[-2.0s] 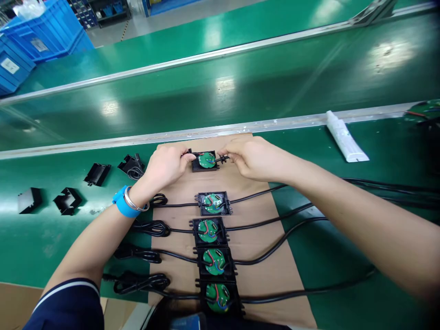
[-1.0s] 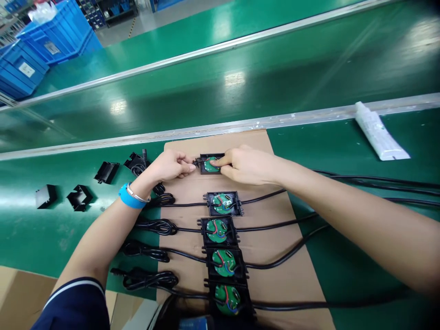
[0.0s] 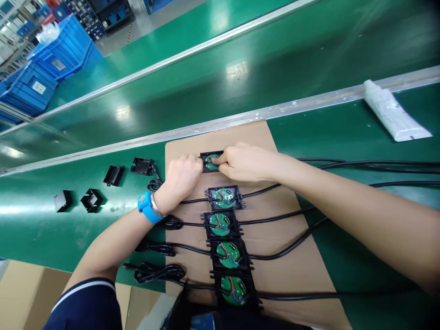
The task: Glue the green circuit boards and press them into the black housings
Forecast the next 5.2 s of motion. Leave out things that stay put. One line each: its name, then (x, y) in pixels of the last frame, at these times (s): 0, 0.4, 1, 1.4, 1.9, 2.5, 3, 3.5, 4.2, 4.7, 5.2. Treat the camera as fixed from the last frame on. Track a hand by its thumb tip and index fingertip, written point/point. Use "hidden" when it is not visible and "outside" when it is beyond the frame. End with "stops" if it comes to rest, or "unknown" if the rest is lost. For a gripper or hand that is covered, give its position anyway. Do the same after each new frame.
black housing with circuit board and cables: (212, 161) (213, 162) (217, 161) (216, 161) (220, 159) (210, 161) (210, 164) (212, 161) (209, 155) (114, 103) (165, 96)
bunch of assembled black housings with cables: (225, 240) (225, 240) (225, 240) (225, 240) (225, 240) (225, 240) (225, 240) (226, 240) (218, 188) (99, 127) (146, 115)
black plastic housing: (91, 200) (91, 200) (91, 200) (91, 200) (91, 200) (91, 200) (91, 200) (91, 200) (91, 200) (91, 200) (104, 204)
left hand: (193, 165)/(196, 166) (202, 169)/(205, 163) (209, 169)/(213, 168) (210, 169)/(214, 170) (212, 169)/(219, 167) (193, 162)/(196, 164) (195, 172)/(195, 169) (168, 260)/(180, 231) (165, 200)/(164, 182) (58, 152)/(38, 129) (123, 148)/(111, 134)
right hand: (222, 165)/(218, 170) (222, 165)/(214, 165) (234, 163)/(232, 164) (230, 154)/(236, 167) (235, 161)/(236, 166) (210, 165)/(208, 159) (212, 178)/(208, 167) (278, 271)/(262, 232) (305, 171)/(298, 162) unknown

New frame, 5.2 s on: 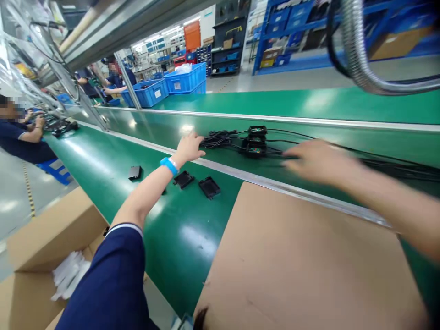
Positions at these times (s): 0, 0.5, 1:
bunch of assembled black housings with cables: (254, 146) (231, 155) (231, 155)
black plastic housing: (135, 172) (135, 172) (150, 183)
black plastic housing: (184, 180) (182, 189) (178, 201)
black plastic housing: (209, 188) (192, 202) (186, 207)
left hand: (202, 156)/(201, 141) (155, 198)/(162, 189) (144, 178)/(148, 177)
right hand: (248, 167)/(253, 168) (202, 206)/(205, 207) (192, 203)/(184, 205)

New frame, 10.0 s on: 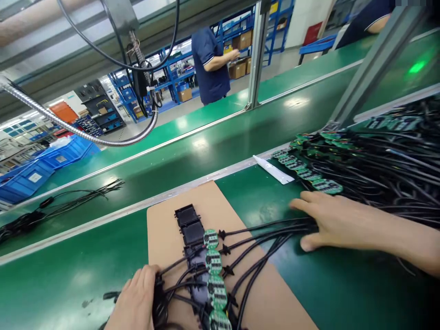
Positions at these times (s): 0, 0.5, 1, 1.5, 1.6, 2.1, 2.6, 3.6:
round green circuit board with cables: (211, 239) (181, 257) (169, 226) (162, 227) (166, 229) (162, 231) stops
round green circuit board with cables: (214, 262) (183, 284) (183, 284) (183, 284) (183, 284) (180, 275) (167, 257) (175, 245)
round green circuit board with cables: (217, 291) (165, 316) stops
round green circuit board with cables: (220, 322) outside stops
left hand: (169, 323)/(164, 274) (138, 283)/(140, 291) (132, 242)/(132, 247) (127, 243)/(126, 247) (130, 247)/(128, 251) (149, 304)/(150, 302) (138, 268)/(135, 267) (131, 320)/(124, 312)
right hand: (295, 230)/(291, 214) (186, 259)/(193, 254) (178, 228)/(181, 220) (185, 222)/(188, 223) (185, 221)/(189, 224) (180, 289)/(188, 274) (180, 250)/(182, 238) (187, 243)/(189, 238)

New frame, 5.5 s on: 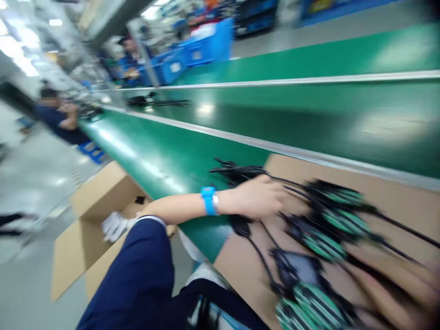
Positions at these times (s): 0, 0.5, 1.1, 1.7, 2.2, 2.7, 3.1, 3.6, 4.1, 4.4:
round green circuit board with cables: (323, 245) (321, 237) (319, 229) stops
round green circuit board with cables: (316, 305) (311, 298) (306, 289) (304, 277) (303, 268) (295, 245) (287, 238) (303, 247) stops
round green circuit board with cables: (292, 317) (292, 317) (292, 317) (292, 317) (292, 317) (292, 317) (292, 317) (321, 295) (280, 277) (285, 277)

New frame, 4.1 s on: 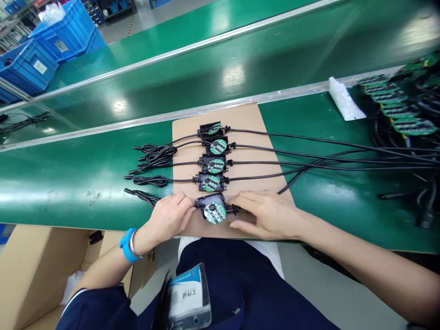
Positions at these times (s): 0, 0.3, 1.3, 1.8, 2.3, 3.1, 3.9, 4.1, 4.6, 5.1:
white glue tube: (346, 101) (346, 101) (346, 101) (346, 101) (355, 79) (239, 85) (211, 105) (211, 105) (217, 101) (220, 95)
right hand: (232, 219)/(230, 206) (237, 200)/(241, 202) (304, 152)/(330, 115) (300, 151)/(323, 120) (360, 72)/(374, 69) (214, 81)/(210, 64) (179, 74)/(193, 97) (178, 75)/(194, 97) (181, 71)/(199, 94) (183, 65)/(201, 89)

